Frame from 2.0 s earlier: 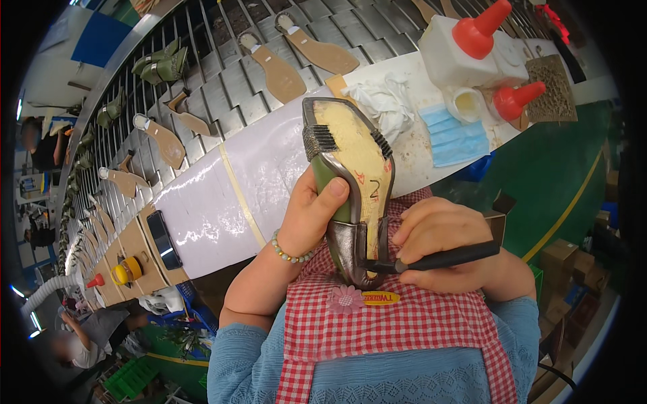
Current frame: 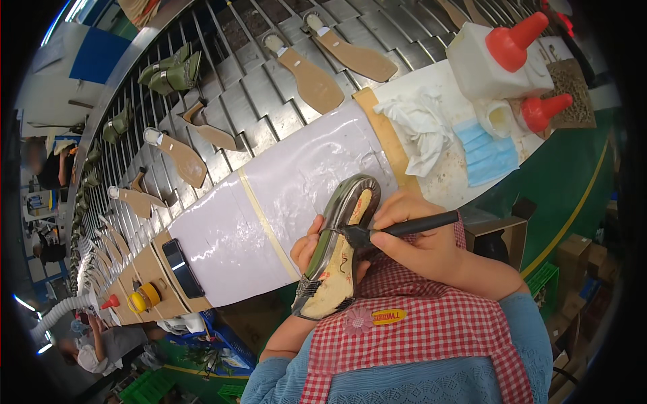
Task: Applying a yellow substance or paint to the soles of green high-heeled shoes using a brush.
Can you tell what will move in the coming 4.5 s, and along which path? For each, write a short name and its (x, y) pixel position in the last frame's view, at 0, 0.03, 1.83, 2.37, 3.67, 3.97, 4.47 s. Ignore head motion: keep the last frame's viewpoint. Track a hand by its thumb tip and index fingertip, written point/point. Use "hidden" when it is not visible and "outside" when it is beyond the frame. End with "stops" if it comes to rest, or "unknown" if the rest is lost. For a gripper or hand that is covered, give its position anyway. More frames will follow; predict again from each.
black-handled brush: (401, 228) (401, 229) (463, 125) (455, 99) (503, 129) (517, 136) (524, 146)
green high-heeled shoe: (337, 247) (336, 249) outside outside stops
green high-heeled shoe: (177, 78) (177, 78) (177, 78) (179, 76) (241, 206) (279, 228) (321, 250)
left hand: (366, 261)/(321, 229) (366, 261)/(320, 230) (245, 7)/outside (181, 93)/(182, 72) (273, 213)/(244, 172) (323, 219)/(277, 182) (339, 233)/(303, 206)
right hand: (377, 238)/(383, 227) (377, 239)/(382, 229) (450, 133)/(452, 124) (453, 103)/(454, 97) (497, 136)/(502, 126) (517, 134)/(515, 129) (544, 148)/(530, 142)

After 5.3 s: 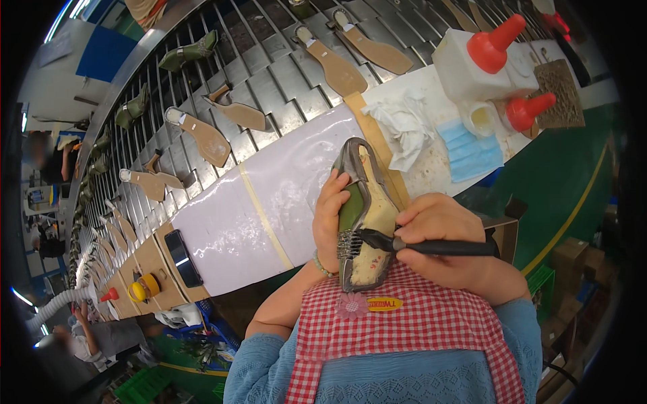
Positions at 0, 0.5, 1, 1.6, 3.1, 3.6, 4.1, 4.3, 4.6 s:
black-handled brush: (427, 246) (416, 272) (438, 187) (406, 268) (495, 128) (489, 130) (428, 263) (399, 286) (389, 284)
green high-heeled shoe: (364, 215) (361, 216) (309, 209) (345, 233) (284, 220) (293, 227) (335, 228) (331, 237) (331, 242)
left hand: (365, 213)/(346, 194) (361, 211)/(340, 190) (281, 225)/(336, 178) (316, 274)/(367, 218) (230, 228)/(305, 181) (233, 231)/(318, 189) (293, 212)/(353, 207) (295, 224)/(353, 209) (294, 234)/(355, 210)
right hand: (402, 254)/(410, 240) (392, 272)/(397, 260) (458, 179)/(441, 171) (380, 272)/(389, 259) (485, 135)/(492, 127) (507, 131)/(495, 137) (417, 284)/(416, 261) (375, 302)/(377, 287) (367, 300)/(372, 286)

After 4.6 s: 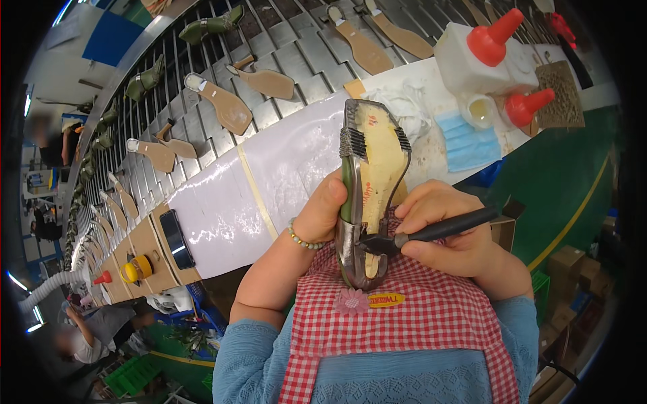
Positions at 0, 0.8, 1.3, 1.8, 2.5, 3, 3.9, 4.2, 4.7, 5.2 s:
black-handled brush: (429, 231) (426, 265) (427, 171) (372, 181) (371, 191) (367, 180) (450, 117) (446, 103) (440, 93) (489, 126)
green high-heeled shoe: (369, 190) (361, 193) (300, 208) (316, 221) (313, 226) (309, 223) outside outside (262, 0) (262, 0)
green high-heeled shoe: (211, 25) (211, 25) (211, 25) (211, 25) (211, 25) (211, 25) (211, 25) (211, 25) (213, 22) (155, 51)
left hand: (332, 180)/(383, 172) (321, 182)/(374, 174) (333, 212)/(285, 180) (331, 215)/(296, 208) (326, 219)/(291, 214) (321, 215)/(287, 210) outside outside (216, 32)/(218, 16) (147, 62)/(147, 52)
right hand: (406, 251)/(412, 234) (397, 281)/(404, 263) (425, 174)/(423, 159) (360, 189)/(360, 180) (352, 199)/(356, 190) (355, 188)/(357, 182) (448, 120)/(445, 114) (445, 102)/(443, 103) (446, 90)/(441, 92) (483, 132)/(486, 121)

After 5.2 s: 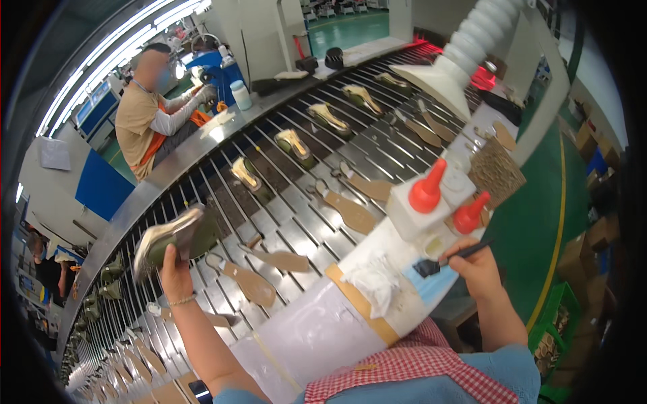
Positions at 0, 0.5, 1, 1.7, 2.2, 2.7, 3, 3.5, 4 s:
black-handled brush: (452, 257) (457, 238) (444, 241) (451, 238) (388, 371) (385, 387) (384, 400) (392, 361) (373, 392)
green high-heeled shoe: (177, 240) (267, 348) (292, 354) (331, 376) (345, 374) (342, 378) (340, 378) (309, 377) (336, 387)
left hand: (169, 249)/(164, 235) (274, 348)/(254, 327) (316, 347)/(290, 333) (353, 364)/(308, 347) (360, 362)/(322, 357) (359, 367)/(321, 361) (353, 367)/(320, 363) (315, 389)/(313, 348) outside/(351, 369)
right hand: (449, 263)/(449, 254) (454, 245)/(456, 235) (443, 247)/(445, 238) (463, 231)/(458, 238) (383, 382)/(377, 371) (370, 392)/(371, 384) outside/(368, 403) (395, 363)/(388, 352) (357, 396)/(359, 390)

